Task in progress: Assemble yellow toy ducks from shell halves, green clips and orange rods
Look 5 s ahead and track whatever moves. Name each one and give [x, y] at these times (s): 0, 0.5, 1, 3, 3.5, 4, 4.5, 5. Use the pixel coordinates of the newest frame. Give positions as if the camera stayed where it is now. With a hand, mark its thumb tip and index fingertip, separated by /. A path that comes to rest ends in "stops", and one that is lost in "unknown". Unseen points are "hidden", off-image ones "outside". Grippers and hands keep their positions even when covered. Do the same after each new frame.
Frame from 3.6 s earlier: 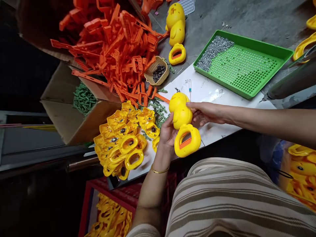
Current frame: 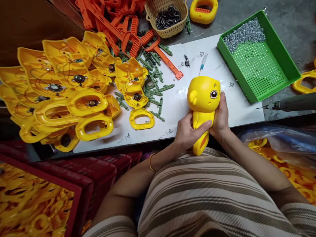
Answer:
yellow toy duck with ring handle: [203, 112] [206, 107] [198, 102] [204, 109] [203, 111] [211, 94] [204, 96] [184, 98]
left hand: [211, 123]/[203, 115] [214, 118]/[205, 111] [209, 109]/[201, 100] [188, 94]/[187, 86] [198, 73]/[199, 78] [201, 96]/[196, 90] [207, 107]/[199, 99] [169, 98]/[183, 93]

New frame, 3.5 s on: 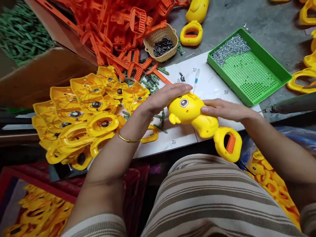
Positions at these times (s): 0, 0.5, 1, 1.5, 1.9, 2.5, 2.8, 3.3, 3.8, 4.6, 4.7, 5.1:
yellow toy duck with ring handle: [201, 120] [207, 103] [201, 106] [183, 110] [181, 109] [180, 112] [179, 112] [187, 131] [187, 139] [196, 116] [193, 114] [196, 112]
left hand: [192, 88]/[194, 90] [197, 108]/[194, 101] [205, 116]/[197, 109] [169, 112]/[183, 104] [171, 114]/[185, 106] [178, 118]/[186, 109] [179, 122]/[184, 111] [172, 138]/[178, 110] [183, 145]/[187, 123] [175, 123]/[179, 105] [187, 127]/[189, 110] [190, 107]/[193, 103]
right hand: [201, 109]/[196, 110] [217, 91]/[198, 98] [207, 109]/[194, 105] [181, 129]/[188, 97] [183, 126]/[188, 101] [184, 125]/[188, 108] [185, 126]/[188, 109] [194, 148]/[191, 130] [184, 153]/[186, 139] [204, 131]/[199, 117] [202, 128]/[199, 113] [202, 125]/[200, 109]

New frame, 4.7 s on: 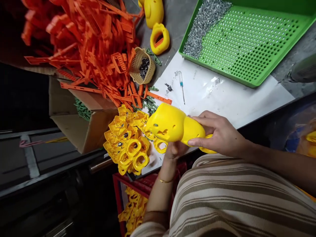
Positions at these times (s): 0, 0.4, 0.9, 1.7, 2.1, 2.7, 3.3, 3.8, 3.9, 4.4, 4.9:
yellow toy duck with ring handle: [180, 128] [184, 123] [178, 126] [174, 120] [174, 123] [174, 120] [173, 124] [178, 121] [180, 121] [190, 129] [190, 131]
left hand: [172, 146]/[183, 119] [174, 123]/[184, 110] [168, 120]/[183, 113] [166, 122]/[182, 111] [169, 127]/[182, 112] [166, 116]/[183, 110] [156, 117]/[179, 112] [161, 115]/[185, 112] [162, 115]/[188, 112] [182, 114]/[197, 112] [184, 115]/[198, 112]
right hand: [188, 142]/[186, 124] [191, 137]/[188, 118] [197, 130]/[191, 127] [189, 137]/[194, 135] [182, 136]/[187, 130] [183, 131]/[184, 134] [230, 134]/[216, 129] [224, 127]/[215, 123] [210, 127]/[201, 125] [197, 133]/[183, 131] [197, 137]/[184, 132]

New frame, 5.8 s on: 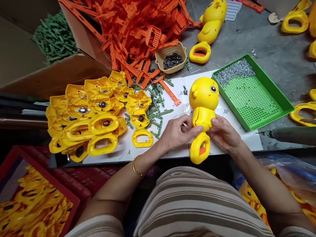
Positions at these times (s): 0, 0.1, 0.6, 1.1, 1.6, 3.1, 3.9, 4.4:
yellow toy duck with ring handle: [203, 116] [203, 117] [205, 122] [189, 119] [174, 124] [190, 174] [183, 174] [195, 173]
left hand: [204, 127]/[193, 126] [206, 132]/[189, 135] [208, 135]/[194, 138] [199, 132]/[199, 123] [170, 132]/[182, 125] [188, 183]/[192, 170] [178, 186]/[183, 166] [194, 182]/[196, 167]
right hand: [211, 119]/[201, 114] [209, 123]/[201, 117] [209, 131]/[201, 124] [188, 141]/[197, 116] [183, 144]/[187, 123] [192, 184]/[189, 169] [190, 185]/[190, 170] [198, 183]/[197, 170]

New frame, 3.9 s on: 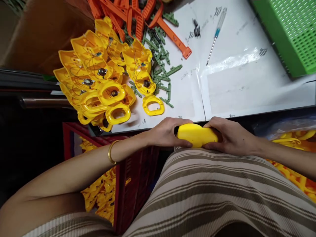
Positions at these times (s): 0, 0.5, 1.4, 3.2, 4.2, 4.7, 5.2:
yellow toy duck with ring handle: [197, 136] [211, 134] [219, 65] [217, 42] [204, 65] [214, 59] [252, 80]
left hand: [192, 146]/[196, 128] [209, 141]/[211, 128] [221, 69]/[226, 65] [203, 16]/[225, 30] [187, 37]/[217, 41] [204, 36]/[224, 43] [269, 68]/[260, 69]
right hand: [205, 144]/[205, 132] [214, 143]/[212, 131] [224, 80]/[215, 73] unknown

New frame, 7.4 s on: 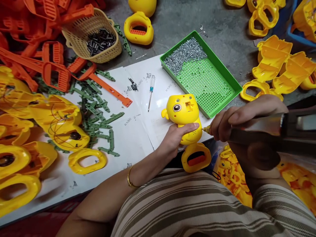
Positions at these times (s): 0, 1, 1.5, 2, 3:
yellow toy duck with ring handle: [189, 129] [177, 133] [163, 137] [167, 143] [165, 160]
left hand: [199, 125]/[197, 121] [169, 119]/[188, 122] [141, 126]/[178, 118] [176, 170]/[183, 143] [168, 181]/[163, 140]

